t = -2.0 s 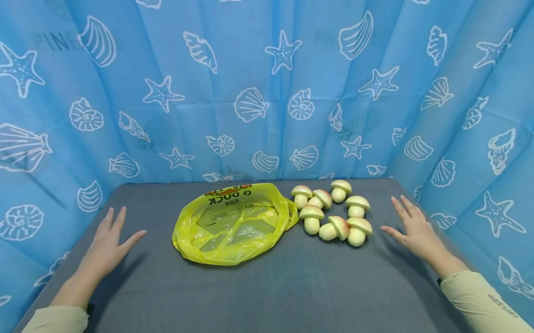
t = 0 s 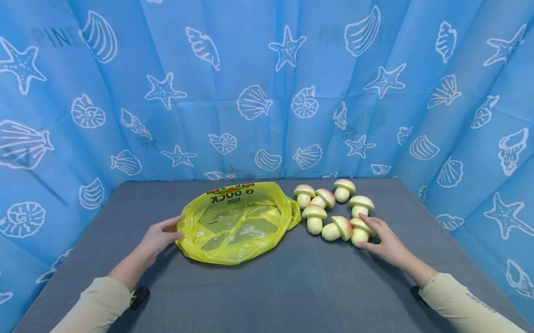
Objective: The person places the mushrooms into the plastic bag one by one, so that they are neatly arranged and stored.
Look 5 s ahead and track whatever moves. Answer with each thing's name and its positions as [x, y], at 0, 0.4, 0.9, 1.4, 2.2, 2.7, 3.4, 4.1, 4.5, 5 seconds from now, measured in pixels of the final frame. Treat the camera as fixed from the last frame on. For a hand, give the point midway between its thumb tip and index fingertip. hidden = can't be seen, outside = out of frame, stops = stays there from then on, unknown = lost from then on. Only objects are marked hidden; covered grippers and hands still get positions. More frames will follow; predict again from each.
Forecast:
cream toy mushroom with pink-tinted cap: [362, 232] [362, 232] [361, 231] [368, 229] [371, 218] [363, 212] [348, 209] [331, 206] [318, 207] [306, 206]
right hand: [364, 230] [361, 230] [362, 229] [368, 226] [375, 215] [367, 209] [353, 206] [337, 197] [322, 202] [310, 199]

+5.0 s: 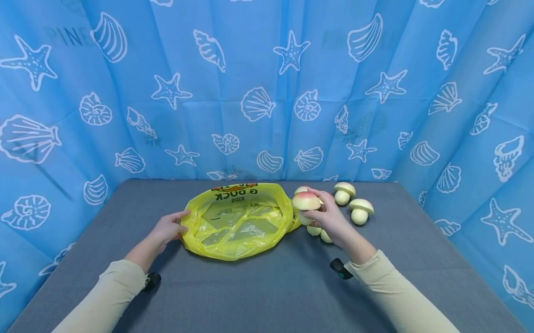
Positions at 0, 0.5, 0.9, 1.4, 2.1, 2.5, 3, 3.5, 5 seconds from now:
cream toy mushroom with pink-tinted cap: [306, 206] [291, 204] [280, 202] [270, 202] [255, 201] [245, 200] [234, 201] [229, 203] [219, 206]
right hand: [311, 200] [294, 198] [285, 197] [276, 197] [260, 198] [252, 196] [241, 200] [235, 203] [230, 209]

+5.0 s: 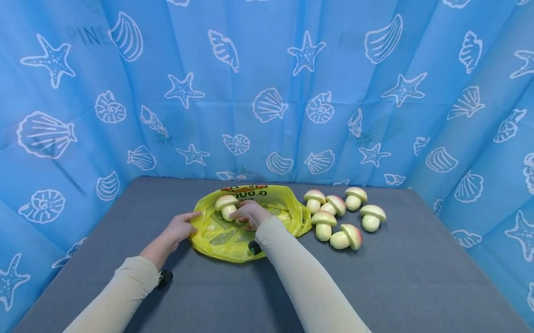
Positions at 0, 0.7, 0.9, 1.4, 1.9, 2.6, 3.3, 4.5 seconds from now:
right hand: [239, 211] [233, 213] [234, 213] [242, 208] [258, 203] [293, 201] [326, 201] [359, 214]

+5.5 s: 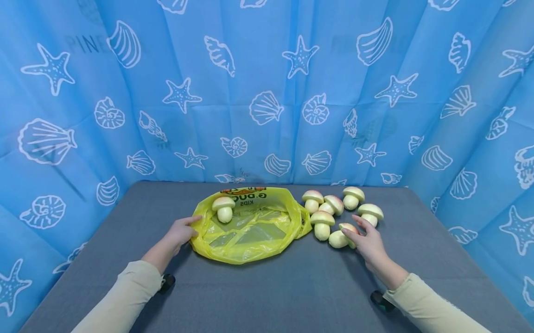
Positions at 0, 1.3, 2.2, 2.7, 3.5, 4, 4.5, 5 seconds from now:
cream toy mushroom with pink-tinted cap: [345, 237] [349, 232] [341, 217] [327, 208] [312, 204] [301, 202] [289, 201] [280, 200]
right hand: [354, 222] [356, 220] [346, 209] [334, 199] [320, 196] [305, 196] [294, 197] [286, 200]

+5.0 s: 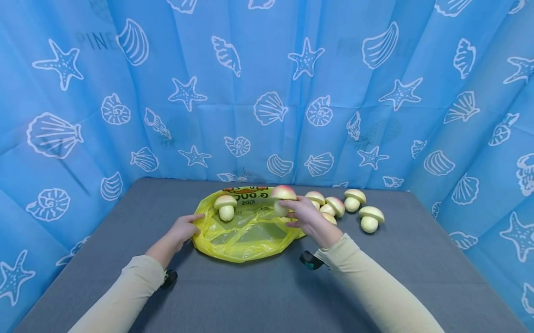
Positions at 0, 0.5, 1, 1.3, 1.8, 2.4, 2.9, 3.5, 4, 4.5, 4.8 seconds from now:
cream toy mushroom with pink-tinted cap: [282, 200] [270, 203] [262, 204] [256, 205] [253, 205] stops
right hand: [288, 200] [277, 203] [266, 206] [260, 208] [257, 207] [256, 207] [257, 210] [257, 209] [256, 209] [261, 210] [266, 208]

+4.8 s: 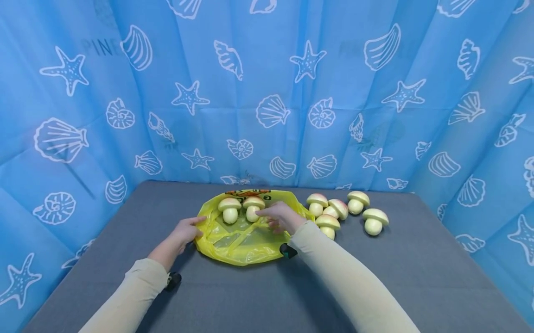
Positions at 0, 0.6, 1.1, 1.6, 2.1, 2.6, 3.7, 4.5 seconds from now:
right hand: [269, 210] [285, 199] [305, 194] [321, 196] [334, 200] [338, 210] [335, 217] [333, 219]

